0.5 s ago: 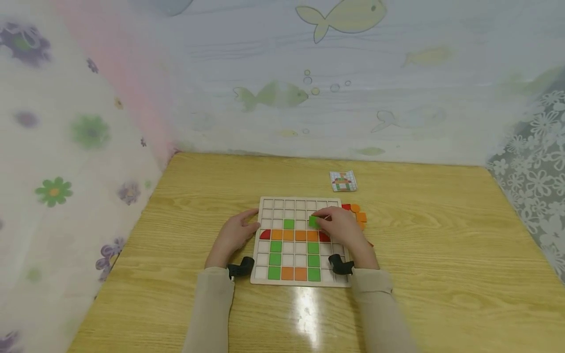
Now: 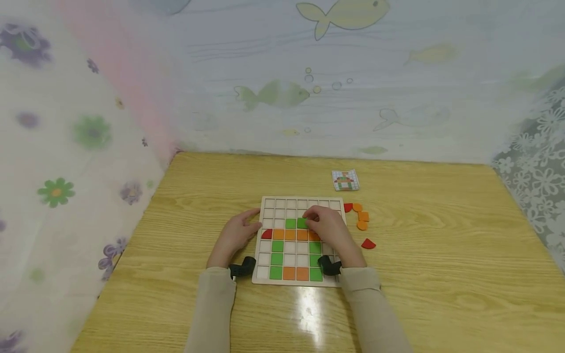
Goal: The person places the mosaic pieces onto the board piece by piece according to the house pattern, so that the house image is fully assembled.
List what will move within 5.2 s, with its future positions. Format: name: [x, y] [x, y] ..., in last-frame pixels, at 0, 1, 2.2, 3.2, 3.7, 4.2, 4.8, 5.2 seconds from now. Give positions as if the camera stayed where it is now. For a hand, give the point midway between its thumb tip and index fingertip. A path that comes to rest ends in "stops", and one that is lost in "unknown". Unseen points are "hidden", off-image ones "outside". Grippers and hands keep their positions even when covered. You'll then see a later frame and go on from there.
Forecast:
red quarter-circle tile: [368, 244] [368, 244] hidden [367, 244] [367, 241] [365, 230] [341, 235] [323, 229]
right hand: [302, 220] [296, 219] [338, 232] [364, 242] [364, 243] [357, 232] [336, 232] [319, 228]

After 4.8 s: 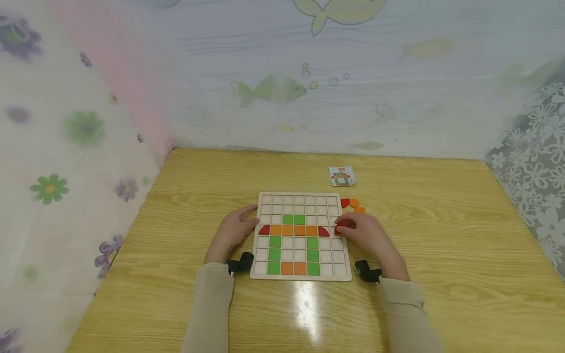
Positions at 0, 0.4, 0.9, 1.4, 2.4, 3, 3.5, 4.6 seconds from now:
red quarter-circle tile: [338, 230] [320, 225] [297, 222] [280, 219] stops
right hand: [333, 227] [317, 223] [295, 220] [279, 217] [277, 215] [300, 211] [321, 204] [343, 202]

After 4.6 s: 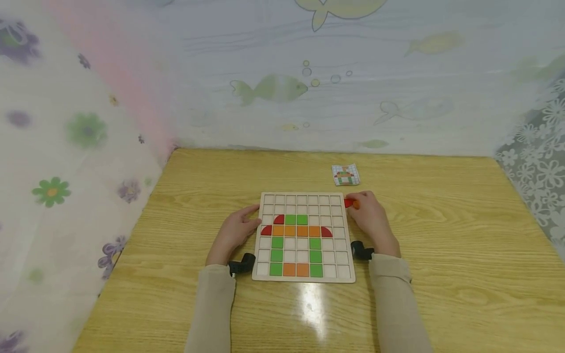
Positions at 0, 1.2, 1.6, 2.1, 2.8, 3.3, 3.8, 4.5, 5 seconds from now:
red quarter-circle tile: [349, 203] [346, 205] [332, 212] [320, 217] [313, 219] stops
right hand: [346, 202] [341, 200] [327, 206] [315, 216] [308, 217] [309, 219] [311, 212] [344, 202] [359, 210]

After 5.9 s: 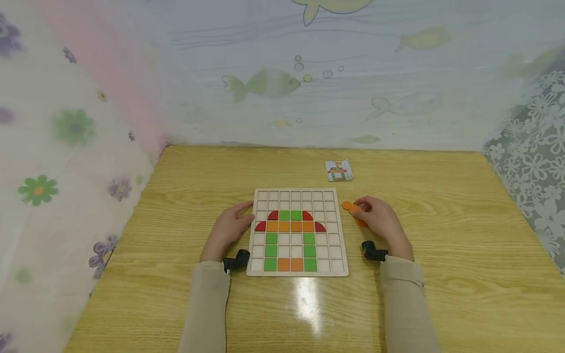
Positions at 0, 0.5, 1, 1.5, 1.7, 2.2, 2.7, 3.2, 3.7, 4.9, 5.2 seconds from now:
orange square tile: [355, 210] [352, 203] [326, 204] [305, 200] [298, 205] [295, 205] [297, 210] stops
orange round tile: [361, 222] [361, 222] [361, 222] [361, 222] [361, 222] [361, 222] [361, 222] [361, 221] [361, 221] [332, 216] [316, 208]
right hand: [352, 208] [349, 200] [322, 202] [302, 198] [295, 201] [292, 203] [297, 205] [337, 207] [354, 218] [327, 215] [311, 205]

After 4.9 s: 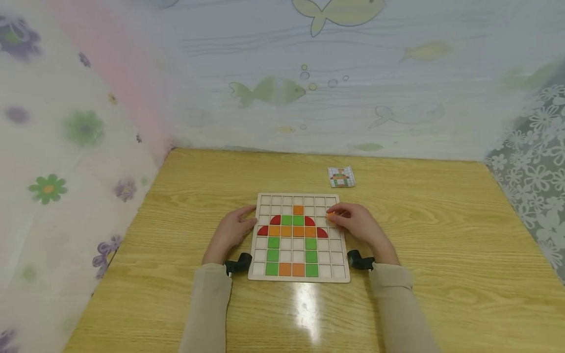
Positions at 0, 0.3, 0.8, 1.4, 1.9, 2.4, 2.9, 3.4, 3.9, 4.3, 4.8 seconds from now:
orange round tile: [331, 216] [316, 207] [298, 200] stops
right hand: [326, 214] [312, 204] [295, 196] [296, 196] [304, 196] [327, 202] [345, 204] [345, 208] [347, 209] [346, 206] [338, 204]

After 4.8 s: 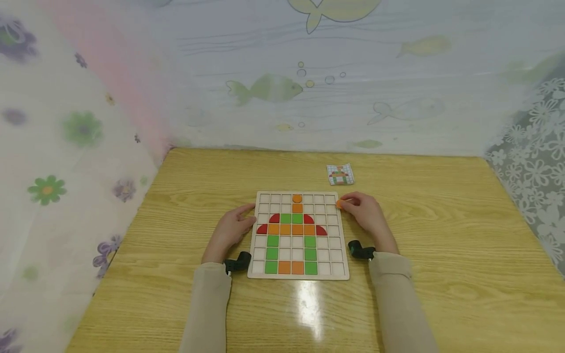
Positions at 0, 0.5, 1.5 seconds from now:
orange round tile: [339, 205] [322, 200] [310, 197]
right hand: [337, 202] [320, 200] [308, 195]

